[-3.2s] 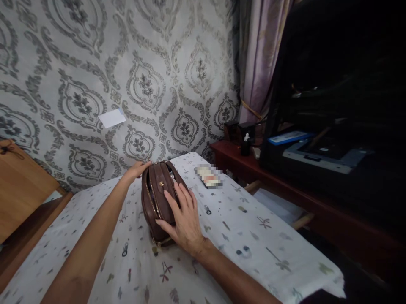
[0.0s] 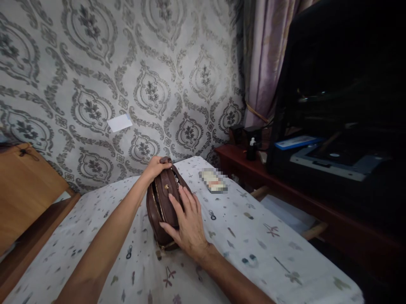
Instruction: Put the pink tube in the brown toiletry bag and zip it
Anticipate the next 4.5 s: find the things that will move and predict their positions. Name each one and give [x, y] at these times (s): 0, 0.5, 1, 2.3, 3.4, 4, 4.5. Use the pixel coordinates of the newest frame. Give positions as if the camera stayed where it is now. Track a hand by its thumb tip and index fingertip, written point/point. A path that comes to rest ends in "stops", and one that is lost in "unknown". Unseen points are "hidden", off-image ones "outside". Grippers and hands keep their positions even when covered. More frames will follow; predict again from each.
left hand: [173, 166]/[166, 167] [158, 167]/[155, 168] [153, 168]/[153, 169] [171, 167]/[169, 169] [172, 171]/[168, 172] stops
right hand: [163, 219]/[169, 195] [164, 218]/[168, 194] [164, 218]/[168, 194] [163, 219]/[167, 195] [161, 209]/[167, 187] [170, 196]/[171, 185] [173, 200]/[176, 188]

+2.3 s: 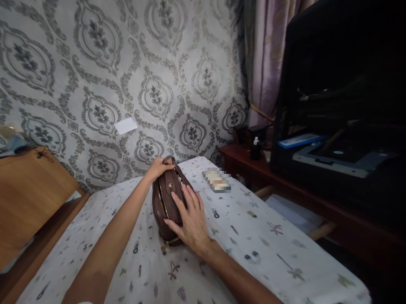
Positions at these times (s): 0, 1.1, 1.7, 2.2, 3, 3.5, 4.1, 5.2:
left hand: [175, 167]/[172, 169] [176, 171]/[172, 172] [176, 171]/[172, 173] [176, 171]/[172, 173] [176, 175]/[172, 175] [161, 172]/[159, 171] [160, 174]/[160, 175] [176, 174]/[174, 171]
right hand: [167, 216]/[171, 193] [166, 207]/[171, 185] [173, 194]/[174, 184] [176, 198]/[179, 187] [176, 199]/[178, 184] [177, 201]/[177, 184] [177, 201]/[172, 187] [177, 203]/[172, 189]

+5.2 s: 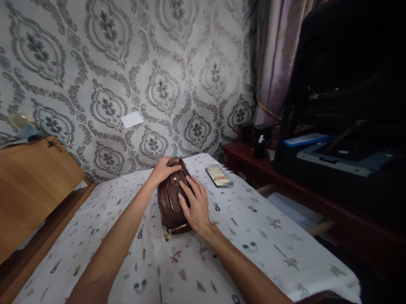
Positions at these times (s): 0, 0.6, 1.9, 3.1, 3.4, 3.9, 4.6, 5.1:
left hand: [181, 167]/[180, 164] [180, 166]/[177, 168] [181, 168]/[179, 169] [185, 173]/[181, 174] [184, 172]/[180, 172] [185, 172]/[181, 173] [168, 172]/[168, 170] [164, 172]/[163, 177]
right hand: [182, 194]/[178, 181] [181, 194]/[177, 182] [185, 191]/[183, 180] [183, 190]/[189, 175] [185, 188]/[190, 174] [189, 186]/[190, 174] [180, 196]/[179, 183] [180, 199]/[174, 187]

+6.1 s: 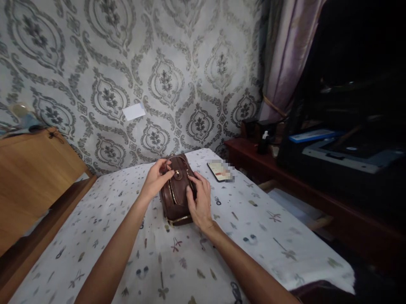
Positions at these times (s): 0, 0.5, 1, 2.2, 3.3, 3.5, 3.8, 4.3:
left hand: [175, 170]/[172, 165] [187, 169]/[185, 169] [188, 167]/[186, 170] [186, 167]/[185, 168] [169, 172]/[169, 174] [170, 175]/[170, 175] [169, 175]/[168, 178] [165, 176]/[167, 176]
right hand: [190, 187]/[188, 177] [189, 188]/[187, 176] [189, 189]/[187, 175] [189, 189]/[185, 177] [186, 182]/[182, 173] [184, 176]/[182, 165] [181, 202]/[174, 192] [181, 206]/[172, 197]

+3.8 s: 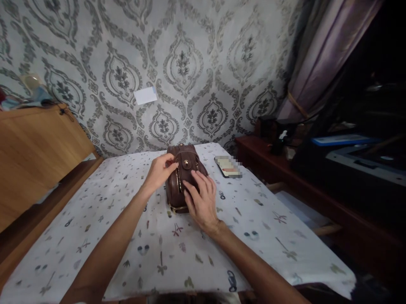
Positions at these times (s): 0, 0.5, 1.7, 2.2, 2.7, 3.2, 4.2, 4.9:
left hand: [178, 164]/[176, 166] [174, 164]/[176, 165] [178, 166]/[176, 168] [180, 165]/[176, 168] [179, 165]/[175, 168] [177, 165]/[175, 169] [198, 159]/[194, 161] [198, 159]/[192, 162]
right hand: [188, 191]/[182, 181] [186, 196]/[179, 185] [187, 192]/[182, 191] [190, 193]/[192, 185] [193, 193]/[190, 191] [194, 190]/[199, 171] [203, 185]/[206, 174] [198, 188]/[199, 176]

